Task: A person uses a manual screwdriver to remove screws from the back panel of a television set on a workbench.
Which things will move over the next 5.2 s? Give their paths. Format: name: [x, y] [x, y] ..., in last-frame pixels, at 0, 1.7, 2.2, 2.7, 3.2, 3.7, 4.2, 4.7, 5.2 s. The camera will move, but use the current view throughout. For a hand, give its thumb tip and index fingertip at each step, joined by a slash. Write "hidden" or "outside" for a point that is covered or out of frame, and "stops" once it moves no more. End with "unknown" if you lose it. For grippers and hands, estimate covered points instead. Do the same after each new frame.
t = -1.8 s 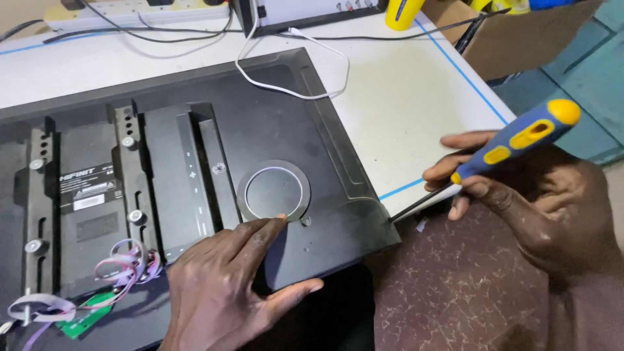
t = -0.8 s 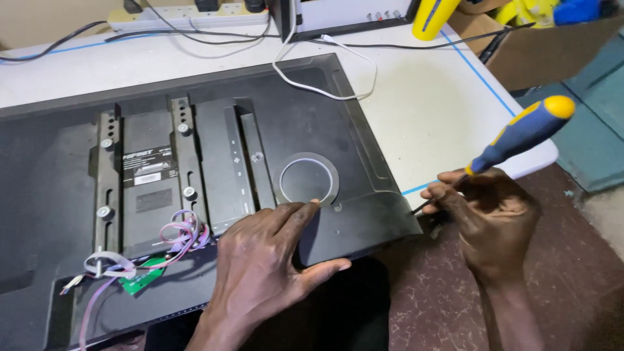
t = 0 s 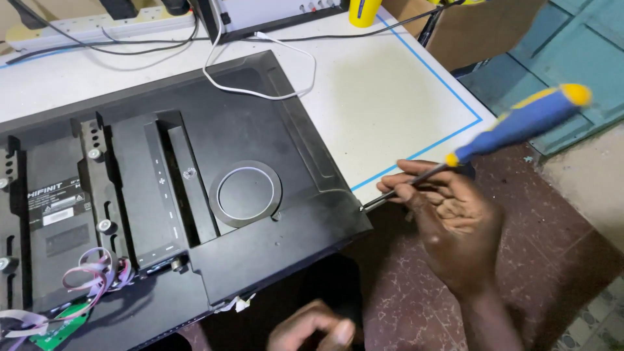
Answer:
blue and yellow screwdriver: [473, 149] [432, 221] [349, 208] [340, 170] [304, 142] [313, 152] [289, 146] [278, 149] [288, 154]
black flat-screen television: [137, 200] hidden hidden hidden [56, 247] stops
right hand: [400, 186]/[400, 167] [395, 244]/[368, 234] [307, 229]/[297, 196] [313, 181]/[314, 163] [284, 168]/[282, 155] [275, 183]/[293, 180] [265, 189]/[259, 175] [264, 195]/[260, 191] [261, 201]/[267, 195]

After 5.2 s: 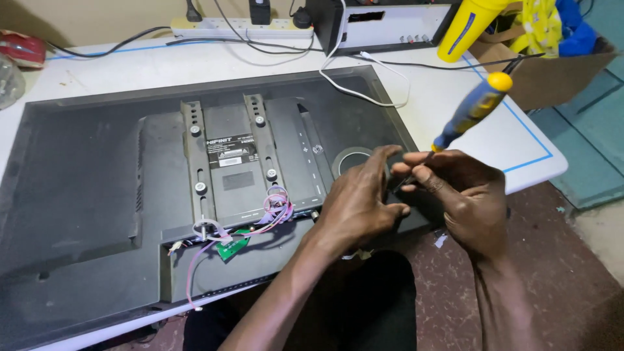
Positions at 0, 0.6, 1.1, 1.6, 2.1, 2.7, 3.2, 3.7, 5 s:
blue and yellow screwdriver: [449, 137] [454, 138] [510, 128] [532, 165] [454, 176] [382, 186] [380, 203] [375, 203] hidden
black flat-screen television: [224, 185] [224, 185] [224, 185] [224, 185] [224, 185] [221, 180] [222, 181] [230, 182] [166, 151]
left hand: [408, 212]/[402, 152] [373, 194]/[399, 158] [380, 167]/[394, 158] [403, 185]/[398, 194] [268, 340]/[265, 347] [115, 339]/[66, 271] [131, 329]/[77, 274] [123, 332]/[81, 264] [55, 268]/[62, 259]
right hand: [413, 170]/[418, 167] [405, 173]/[407, 160] [438, 160]/[438, 147] [502, 159]/[498, 159] [444, 213]/[434, 200] [361, 215]/[365, 194] [350, 257]/[353, 205] [351, 267]/[355, 199] [341, 146]/[334, 128]

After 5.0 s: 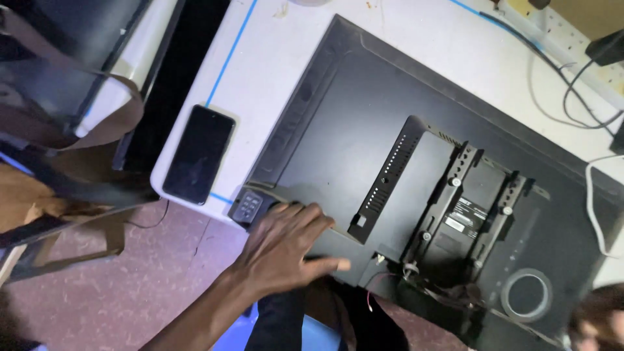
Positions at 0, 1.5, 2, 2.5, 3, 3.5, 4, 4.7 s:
blue and yellow screwdriver: hidden [443, 194] [450, 197] [455, 199] [439, 169] [438, 165] [450, 171] [508, 213]
black flat-screen television: [439, 210] [459, 197] stops
left hand: [348, 263]/[329, 227] [406, 199]/[391, 177] [404, 204]/[403, 194] [400, 187]/[406, 188] [394, 204]/[381, 178] [393, 203]/[378, 178] [395, 197]/[378, 180] [372, 189]/[372, 171]
right hand: [565, 327]/[575, 312] [445, 214]/[460, 205] [472, 259]/[459, 237] [425, 193]/[431, 183] [412, 178]/[422, 165] [408, 173]/[419, 171] [424, 174]/[417, 171] [462, 199]/[468, 193]

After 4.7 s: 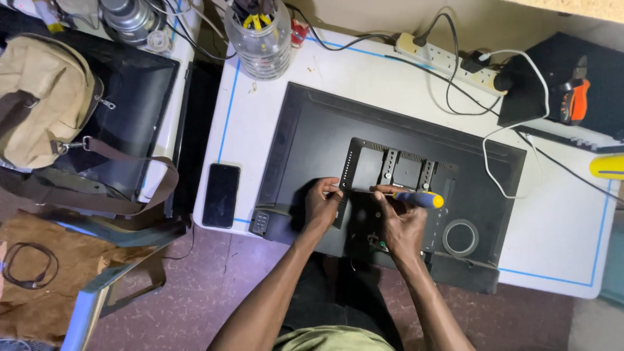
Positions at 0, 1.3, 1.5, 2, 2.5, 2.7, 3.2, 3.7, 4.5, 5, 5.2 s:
blue and yellow screwdriver: [400, 196] [408, 138] [406, 133] [385, 135] hidden hidden hidden hidden hidden [396, 145] [401, 139]
left hand: [340, 193]/[338, 181] [346, 206]/[351, 199] [346, 206]/[351, 199] [347, 206]/[351, 200] [252, 221]/[238, 206] [245, 225]/[226, 211] [246, 233]/[238, 222] [232, 224]/[224, 211] [311, 226]/[307, 225] [347, 192]/[346, 189] [370, 174]/[367, 166]
right hand: [376, 194]/[379, 189] [409, 134]/[429, 126] [403, 133]/[419, 123] [389, 133]/[396, 128] [400, 141]/[392, 137] [398, 141]/[393, 139] [391, 134]/[393, 133] [394, 136]/[393, 128] [408, 138]/[405, 130] [408, 142]/[402, 123] [404, 155]/[395, 130]

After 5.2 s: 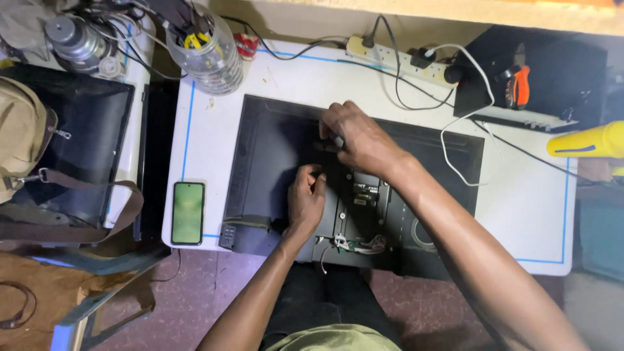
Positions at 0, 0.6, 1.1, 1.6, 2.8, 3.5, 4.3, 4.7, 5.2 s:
blue and yellow screwdriver: [337, 141] [331, 138] [341, 127] [349, 131] [404, 217] [403, 160] [396, 156] stops
left hand: [322, 177]/[319, 170] [322, 152]/[328, 148] [323, 154]/[317, 140] [314, 169]/[308, 160] [243, 208]/[251, 201] [253, 220]/[268, 210] [183, 245]/[181, 240] [202, 226]/[161, 217] [210, 222]/[174, 212]
right hand: [343, 157]/[330, 133] [326, 150]/[319, 130] [330, 137]/[340, 138] [328, 139]/[332, 134] [380, 206]/[386, 200] [406, 157]/[417, 157] [395, 152]/[411, 153] [392, 147]/[408, 149] [393, 149]/[402, 153]

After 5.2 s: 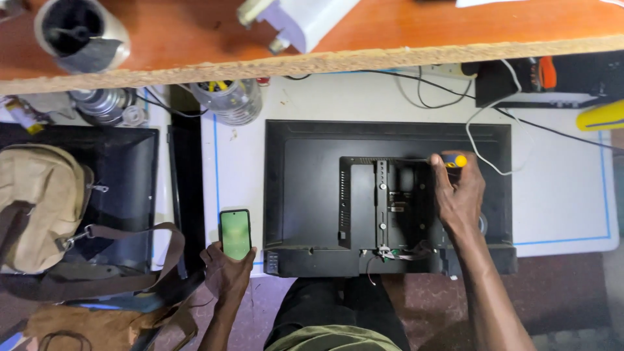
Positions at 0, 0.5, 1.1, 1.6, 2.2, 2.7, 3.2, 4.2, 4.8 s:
blue and yellow screwdriver: [437, 160] [436, 160] [435, 156] [431, 145] [423, 148] [431, 149] [441, 152] [517, 205] [546, 173]
black smartphone: [235, 237] [247, 232] stops
left hand: [255, 249]/[218, 245] [265, 235]/[238, 225] [393, 175]/[395, 164] [403, 157]/[405, 160] [379, 178]/[379, 169] [353, 217]/[353, 209] [369, 211]/[369, 205] [405, 193]/[409, 195] [398, 238]/[411, 224]
right hand: [438, 157]/[446, 158] [432, 152]/[451, 159] [439, 156]/[442, 156] [410, 157]/[424, 150] [408, 154]/[414, 149] [411, 153]/[418, 153] [416, 151]/[414, 152] [472, 200]/[480, 187] [537, 163]/[551, 164]

